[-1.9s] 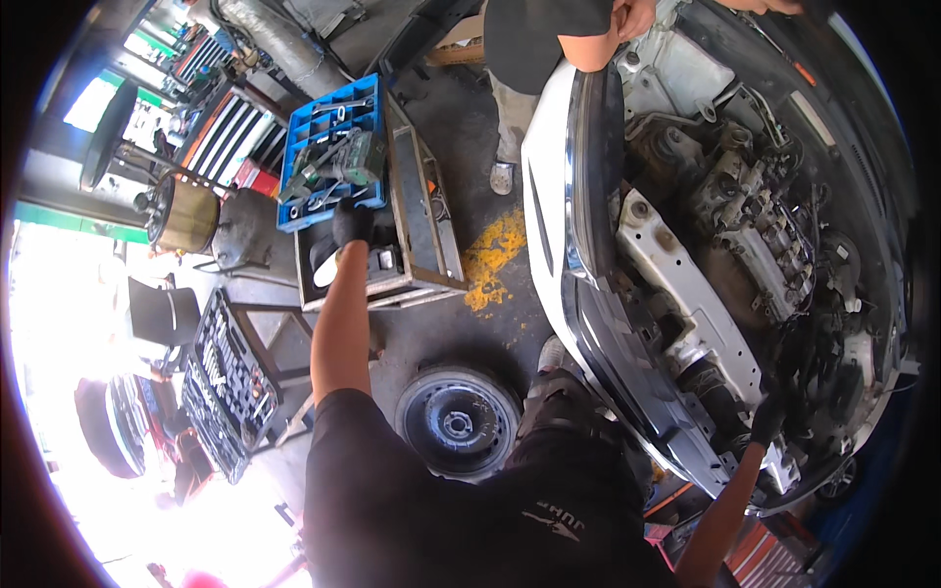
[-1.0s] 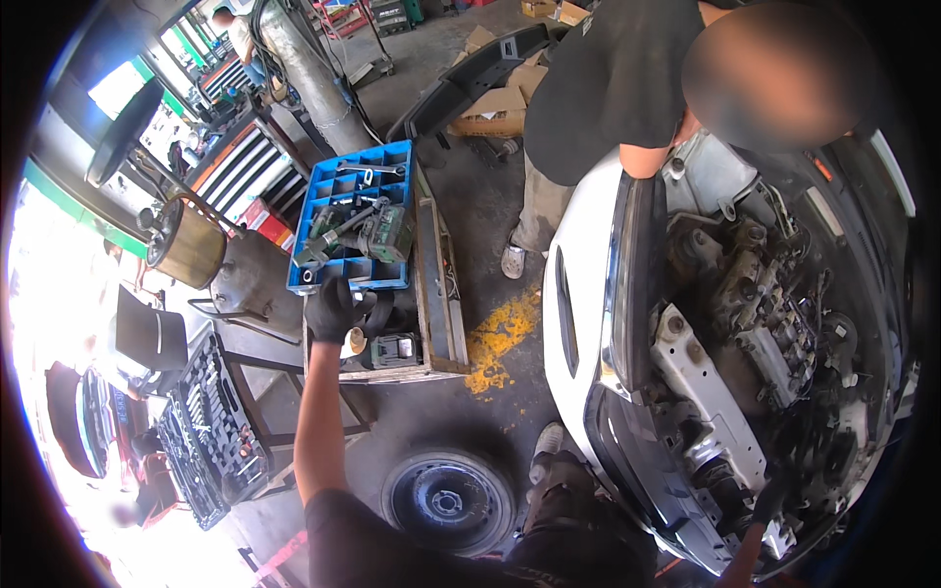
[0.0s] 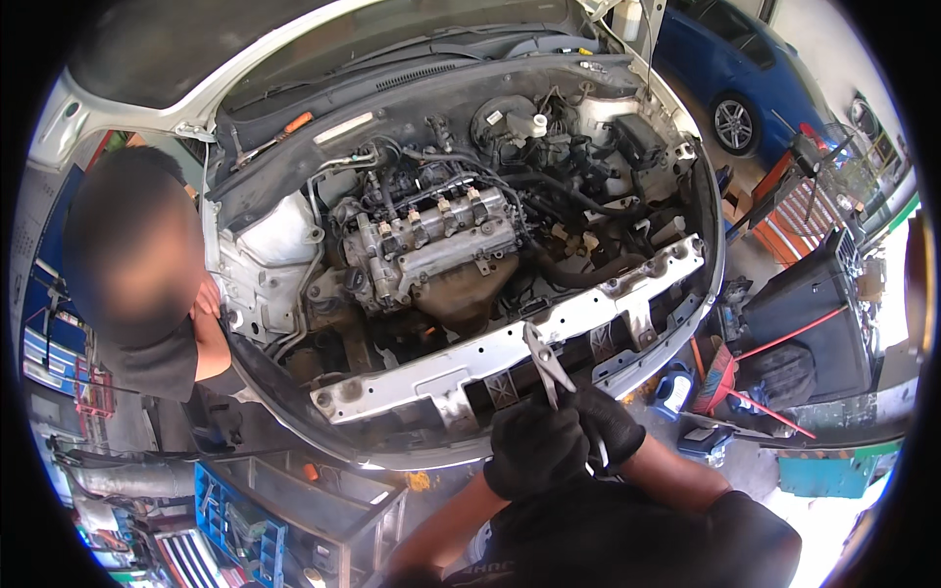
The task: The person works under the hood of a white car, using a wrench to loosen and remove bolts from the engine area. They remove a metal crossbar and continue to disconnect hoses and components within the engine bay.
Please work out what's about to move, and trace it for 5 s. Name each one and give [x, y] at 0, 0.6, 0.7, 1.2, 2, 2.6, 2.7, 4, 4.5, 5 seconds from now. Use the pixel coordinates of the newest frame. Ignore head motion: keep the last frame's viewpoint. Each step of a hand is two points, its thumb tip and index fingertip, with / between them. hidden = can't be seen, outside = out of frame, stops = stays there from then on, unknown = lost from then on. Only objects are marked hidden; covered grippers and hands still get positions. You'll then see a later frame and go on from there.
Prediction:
silver slip-joint pliers: [553, 376] [580, 157] [537, 141] [459, 142] [461, 138] [457, 133] [457, 133] [452, 142] stops
left hand: [578, 438]/[576, 427] [452, 212]/[440, 197] [443, 200]/[433, 186] stops
right hand: [574, 391]/[549, 385] [589, 170]/[583, 170] [546, 154]/[539, 152] [467, 152]/[464, 154] [469, 149]/[466, 152] [458, 143]/[453, 144] [457, 144]/[452, 145] [454, 160]/[450, 161] stops

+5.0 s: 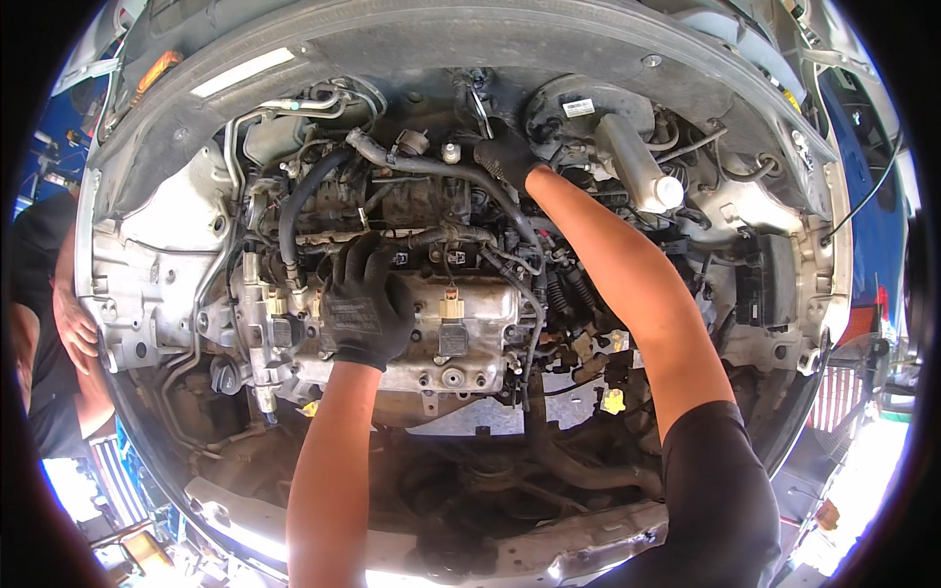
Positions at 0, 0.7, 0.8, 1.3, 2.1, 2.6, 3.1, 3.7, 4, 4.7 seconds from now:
silver slip-joint pliers: [482, 118] [492, 105] [488, 107] [489, 100] [486, 95] [489, 115] [490, 118] [484, 102] stops
right hand: [472, 143]/[470, 132] [474, 128]/[487, 128] [473, 133]/[491, 130] [470, 135]/[496, 115] [454, 116]/[465, 110] [480, 138]/[477, 146] [489, 127]/[486, 128] [474, 113]/[467, 118] [470, 116]/[467, 115] [455, 136]/[456, 133]

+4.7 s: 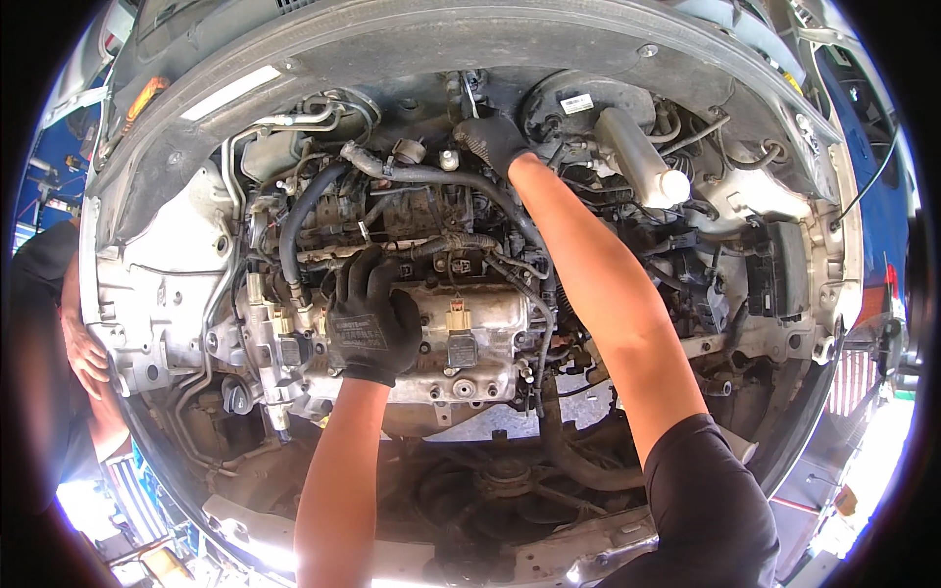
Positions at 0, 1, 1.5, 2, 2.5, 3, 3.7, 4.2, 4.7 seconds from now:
silver slip-joint pliers: [472, 103] [477, 90] [478, 89] [500, 133] [323, 216] [303, 229] [487, 161] [483, 93] [473, 83]
left hand: [391, 292]/[393, 265] [394, 289]/[393, 260] [395, 289]/[392, 262] [398, 290]/[395, 263] [354, 259]/[344, 228] [294, 263]/[279, 231] [528, 174]/[531, 165] [498, 78]/[491, 89] [482, 82]/[508, 77]
right hand: [453, 141]/[453, 137] [450, 131]/[472, 119] [465, 138]/[474, 129] [495, 180]/[511, 124] [418, 268]/[405, 191] [441, 92]/[466, 98] [540, 218]/[531, 173] [522, 134]/[511, 118] [506, 102]/[493, 99]

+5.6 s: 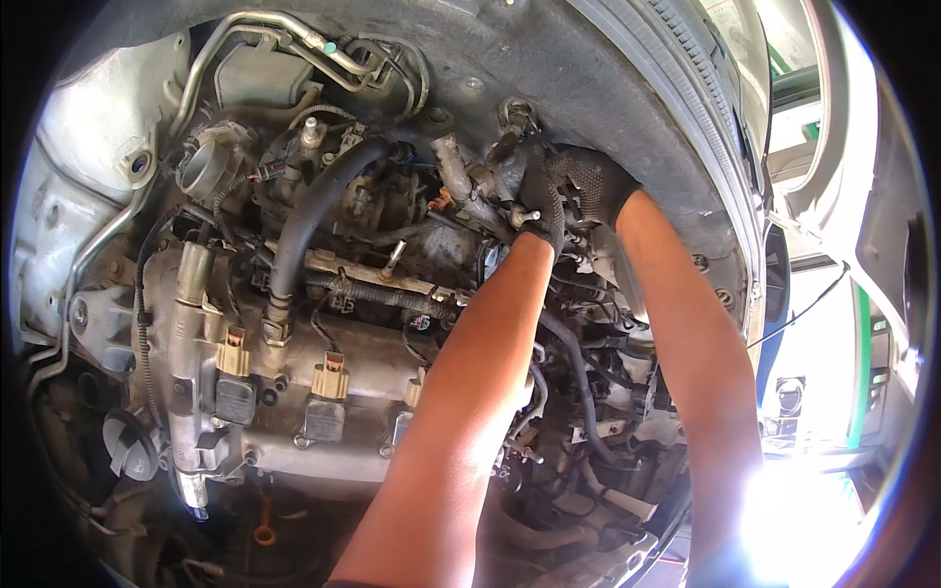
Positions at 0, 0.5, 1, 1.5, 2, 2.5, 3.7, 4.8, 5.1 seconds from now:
silver slip-joint pliers: [525, 129] [529, 135] [522, 132] [530, 143] [524, 143] [545, 143] [537, 139] [516, 152] [511, 150]
left hand: [525, 147]/[552, 151] [528, 148]/[529, 142] [524, 145]/[515, 136] [556, 170]/[543, 157] [548, 173]/[537, 156] [575, 176]/[563, 169] [563, 166]/[541, 155] [492, 130]/[497, 118] [499, 126]/[494, 115]
right hand: [542, 168]/[535, 166] [550, 177]/[544, 180] [532, 192]/[525, 176] [520, 197]/[511, 182] [503, 191]/[493, 177] [513, 186]/[500, 174] [519, 186]/[499, 175] [481, 185]/[473, 181] [480, 180]/[464, 175]

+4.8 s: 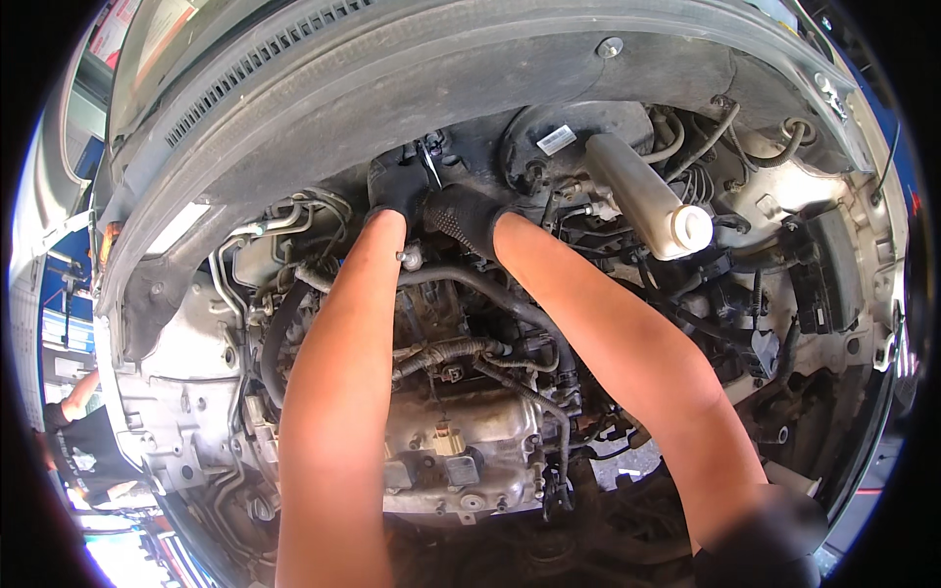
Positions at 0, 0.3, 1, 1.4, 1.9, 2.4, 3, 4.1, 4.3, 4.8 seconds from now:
silver slip-joint pliers: [432, 169] [433, 168] [431, 169] [448, 202] [282, 342] [267, 367] [298, 366] [299, 371] [298, 371] [291, 374]
grey rubber heater hose: [448, 273] [448, 273] [448, 273] [448, 273] [448, 273] [419, 277] [413, 298] [467, 186] [469, 185] [448, 174]
left hand: [421, 158]/[421, 143] [419, 152]/[415, 143] [420, 152]/[418, 138] [408, 157]/[402, 146] [338, 344]/[342, 318] [267, 376]/[250, 357] [291, 379]/[265, 353] [300, 382]/[264, 352] stops
right hand: [420, 226]/[418, 224] [421, 219]/[416, 221] [422, 222]/[418, 227] [459, 253]/[460, 254] [357, 428]/[357, 327] [355, 292]/[355, 255] [377, 319]/[347, 287] [446, 187]/[426, 167] [444, 192]/[427, 166] [426, 182]/[441, 142]

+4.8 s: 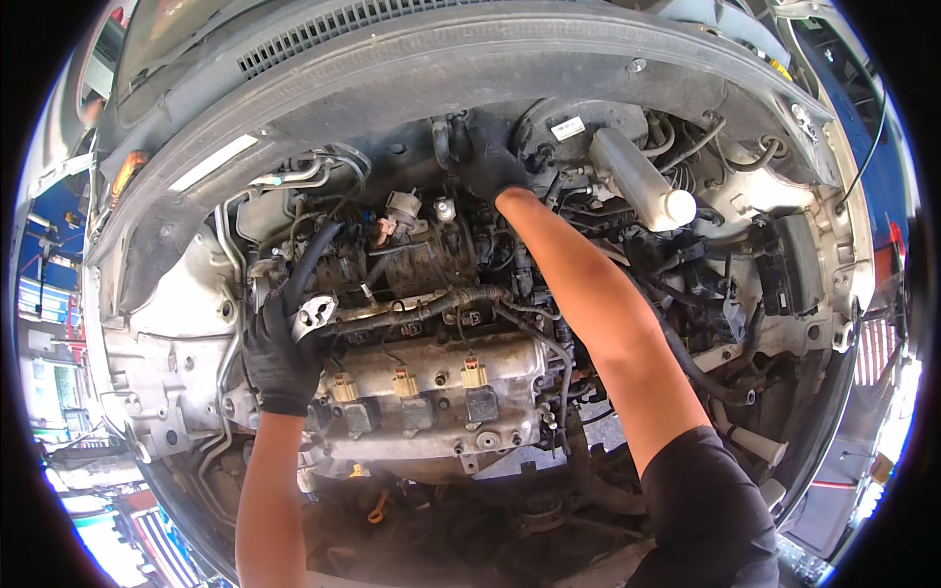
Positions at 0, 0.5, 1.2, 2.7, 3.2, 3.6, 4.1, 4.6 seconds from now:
silver slip-joint pliers: [309, 319] [313, 313] [311, 315] [500, 163] [490, 152] stops
grey rubber heater hose: [468, 147] [473, 142] [484, 166] stops
left hand: [311, 325]/[275, 295] [311, 322]/[281, 290] [310, 326]/[278, 298] [373, 345]/[363, 318] stops
right hand: [450, 151]/[465, 118] [455, 140]/[483, 115] [477, 235]/[477, 216] [494, 217]/[499, 203] [476, 219]/[482, 199] [483, 216]/[486, 189] [490, 209]/[501, 152] [497, 211]/[509, 158]

